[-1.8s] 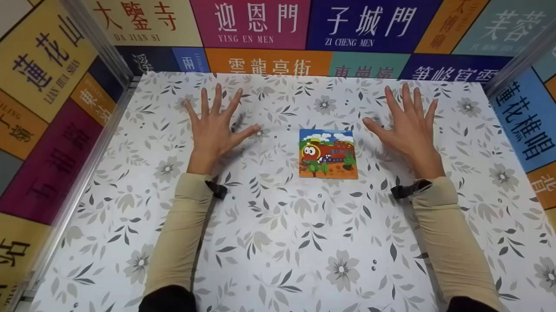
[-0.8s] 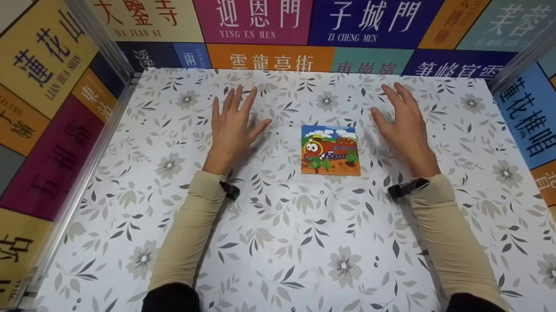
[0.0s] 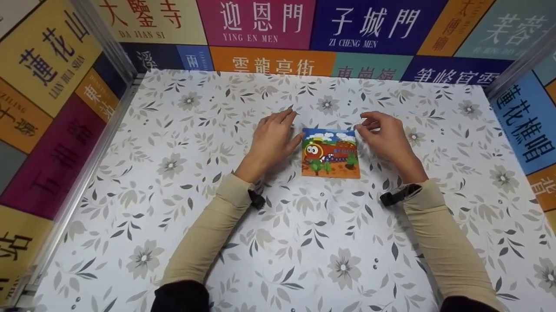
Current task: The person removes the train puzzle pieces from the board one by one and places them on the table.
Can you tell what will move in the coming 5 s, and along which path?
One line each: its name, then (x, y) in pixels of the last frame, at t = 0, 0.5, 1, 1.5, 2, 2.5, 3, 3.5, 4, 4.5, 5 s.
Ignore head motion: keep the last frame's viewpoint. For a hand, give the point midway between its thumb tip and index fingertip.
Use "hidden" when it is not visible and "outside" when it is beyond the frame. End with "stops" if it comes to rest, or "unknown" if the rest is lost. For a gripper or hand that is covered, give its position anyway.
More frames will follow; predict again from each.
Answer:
puzzle piece with cloud and red rocks: (346, 137) (346, 137) (346, 137) (346, 137) (347, 137) (347, 138) (346, 138) (347, 134) (348, 136) (345, 134) (335, 130)
left hand: (305, 119) (325, 128) (340, 134) (343, 136) (346, 137) (347, 139) (347, 137) (350, 135) (349, 134) (348, 131) (337, 125)
right hand: (364, 118) (357, 130) stops

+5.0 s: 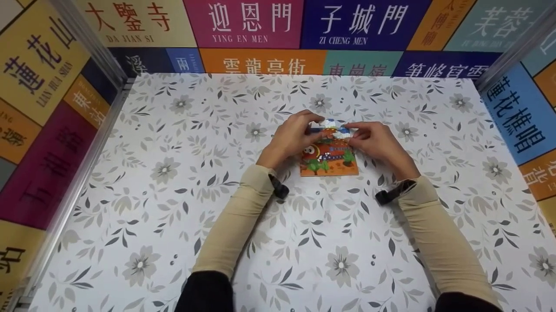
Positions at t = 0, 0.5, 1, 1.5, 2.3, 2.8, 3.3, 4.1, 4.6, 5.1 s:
puzzle piece with cloud and red rocks: (328, 128) (302, 130) (290, 132) stops
left hand: (330, 123) (305, 125) (292, 127) (293, 128) (294, 125) (314, 130) (328, 133) (329, 137) (333, 132) (331, 132)

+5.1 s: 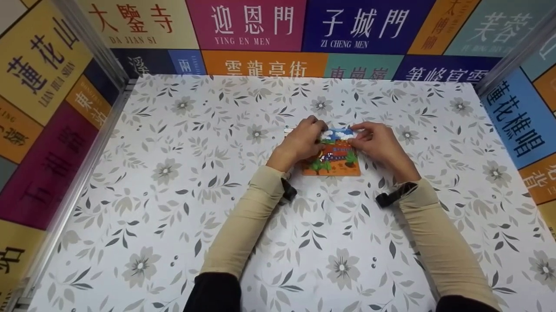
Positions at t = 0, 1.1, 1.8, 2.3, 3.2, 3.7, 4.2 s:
puzzle piece with blue sky and green hill: (330, 135) (329, 135) (303, 128) (289, 127) (274, 131) stops
left hand: (332, 134) (333, 133) (311, 127) (293, 125) (277, 128) stops

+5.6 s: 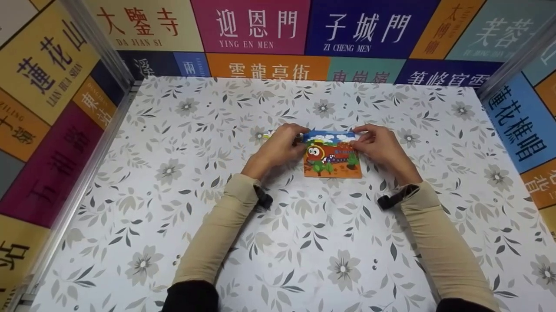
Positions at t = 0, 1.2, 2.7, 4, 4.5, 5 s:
puzzle piece with cloud and yellow train hat: (314, 138) (314, 138) (316, 138) (307, 132) (296, 126) (284, 127)
left hand: (314, 135) (321, 137) (321, 135) (312, 127) (300, 121) (288, 123)

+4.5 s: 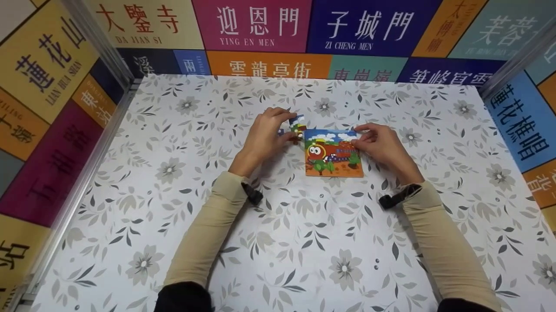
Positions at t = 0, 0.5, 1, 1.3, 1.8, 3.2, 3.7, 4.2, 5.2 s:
puzzle piece with cloud and yellow train hat: (297, 125) (285, 126) (280, 124) (273, 126) (262, 127) (258, 135) stops
left hand: (301, 120) (289, 121) (283, 120) (276, 121) (264, 123) (259, 128) (258, 126) (275, 124) (324, 136)

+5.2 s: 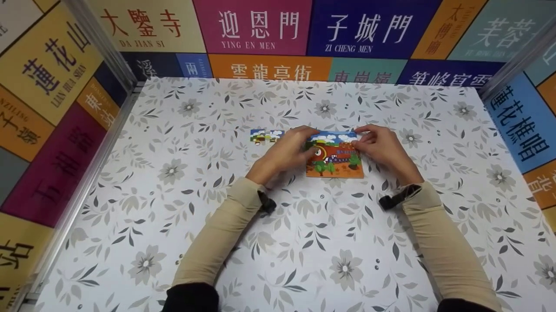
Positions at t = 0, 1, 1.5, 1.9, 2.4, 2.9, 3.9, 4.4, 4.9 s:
puzzle piece with red train carriage: (350, 153) (350, 153) (350, 153) (350, 153) (350, 153) (349, 152) (349, 151) (343, 146) (337, 145)
left hand: (325, 138) (350, 151) (352, 152) (352, 152) (353, 149) (355, 149) (355, 147) (350, 142) (340, 140)

